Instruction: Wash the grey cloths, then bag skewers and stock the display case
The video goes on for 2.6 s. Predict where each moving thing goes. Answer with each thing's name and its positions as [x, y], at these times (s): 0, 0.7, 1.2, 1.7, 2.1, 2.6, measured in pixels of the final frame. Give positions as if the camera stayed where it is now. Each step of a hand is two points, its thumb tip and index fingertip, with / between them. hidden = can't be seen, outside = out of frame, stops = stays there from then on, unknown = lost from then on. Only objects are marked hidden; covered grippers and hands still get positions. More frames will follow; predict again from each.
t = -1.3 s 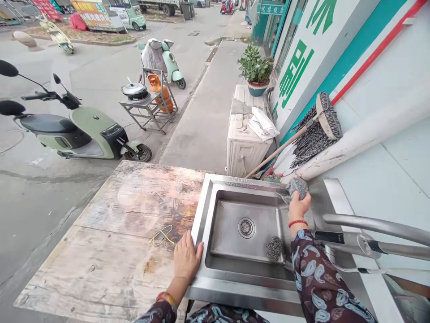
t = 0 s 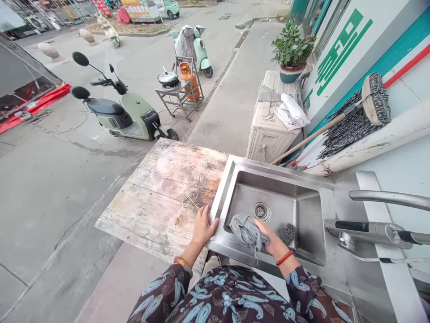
grey cloth: [247, 231] [155, 252] [164, 275] [140, 261] [207, 249] [285, 291]
left hand: [216, 218]/[210, 206] [160, 260]/[153, 247] [165, 272]/[172, 255] [140, 257]/[153, 240] [154, 262]/[170, 244] [217, 312]/[221, 284]
right hand: [247, 218]/[241, 224] [205, 258]/[205, 250] [166, 262]/[174, 255] [125, 270]/[147, 241] [217, 255]/[212, 234] [305, 312]/[302, 282]

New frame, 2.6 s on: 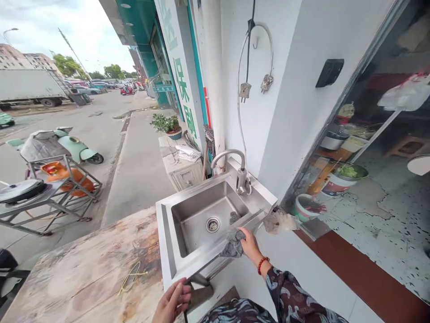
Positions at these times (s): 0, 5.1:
grey cloth: [233, 243] outside
left hand: [183, 282]/[187, 279] outside

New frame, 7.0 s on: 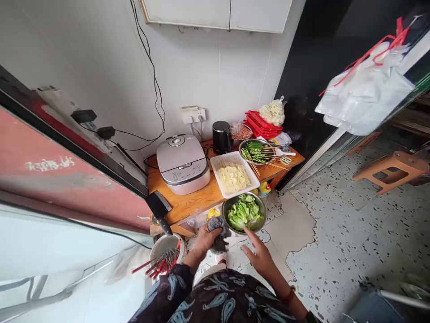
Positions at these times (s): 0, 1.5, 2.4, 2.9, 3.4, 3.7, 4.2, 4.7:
grey cloth: [218, 233] [193, 208] stops
left hand: [223, 228]/[221, 222] [201, 208]/[192, 203] stops
right hand: [243, 245]/[244, 228] [233, 182]/[233, 169] [227, 184]/[223, 173] [234, 177]/[233, 167] [232, 176]/[231, 167] [227, 180]/[221, 171] [229, 183]/[223, 175] [227, 163]/[220, 164]

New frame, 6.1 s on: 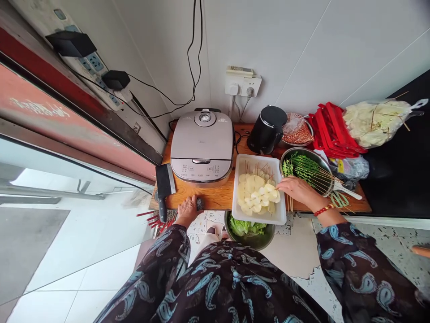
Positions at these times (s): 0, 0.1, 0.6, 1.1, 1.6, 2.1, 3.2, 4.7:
bunch of potato slice skewers: [263, 195] [268, 193] [263, 185] [254, 183] [260, 177] stops
potato slice skewer: hidden hidden hidden hidden hidden hidden [262, 184] [273, 156]
right hand: [280, 187]/[278, 191] [287, 189]/[283, 191] [265, 198]/[261, 196] [250, 204]/[248, 191] [239, 204]/[239, 185] [242, 203]/[240, 188] [270, 178]/[277, 169] [289, 164]/[280, 162]

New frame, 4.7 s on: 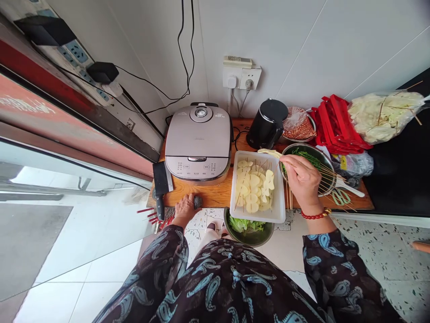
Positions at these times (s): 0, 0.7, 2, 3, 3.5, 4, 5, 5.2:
bunch of potato slice skewers: [249, 186] [249, 186] [249, 186] [255, 182] [258, 184] [268, 189] stops
potato slice skewer: [271, 153] [255, 170] [254, 174] [262, 182] [262, 182] [262, 182] [262, 188] [263, 188]
left hand: [199, 207]/[194, 198] [199, 207]/[194, 198] [199, 209]/[194, 198] [200, 208]/[194, 196] [197, 193]/[184, 188] [218, 204]/[218, 200] [246, 201]/[246, 203] [250, 203]/[247, 206]
right hand: [289, 163]/[279, 160] [272, 181]/[263, 176] [258, 157]/[258, 159] [246, 202]/[240, 199] [243, 206]/[241, 196] [255, 204]/[251, 201] stops

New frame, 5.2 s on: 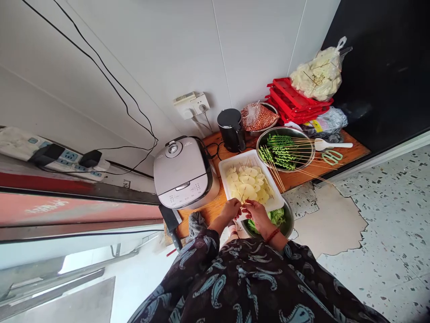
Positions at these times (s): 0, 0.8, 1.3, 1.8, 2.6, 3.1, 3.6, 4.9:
bunch of potato slice skewers: [242, 185] [233, 173] [237, 175] [237, 175] [230, 179] [235, 181] [237, 183] hidden
potato slice skewer: [253, 186] [251, 183] [250, 181] [251, 180] [249, 182] [247, 182] [249, 182] [251, 172]
left hand: [243, 205]/[241, 208] [230, 193]/[231, 198] [233, 194]/[234, 198] [233, 195]/[235, 200] [226, 191]/[230, 192] [236, 196]/[239, 199] [246, 204]/[246, 205] unknown

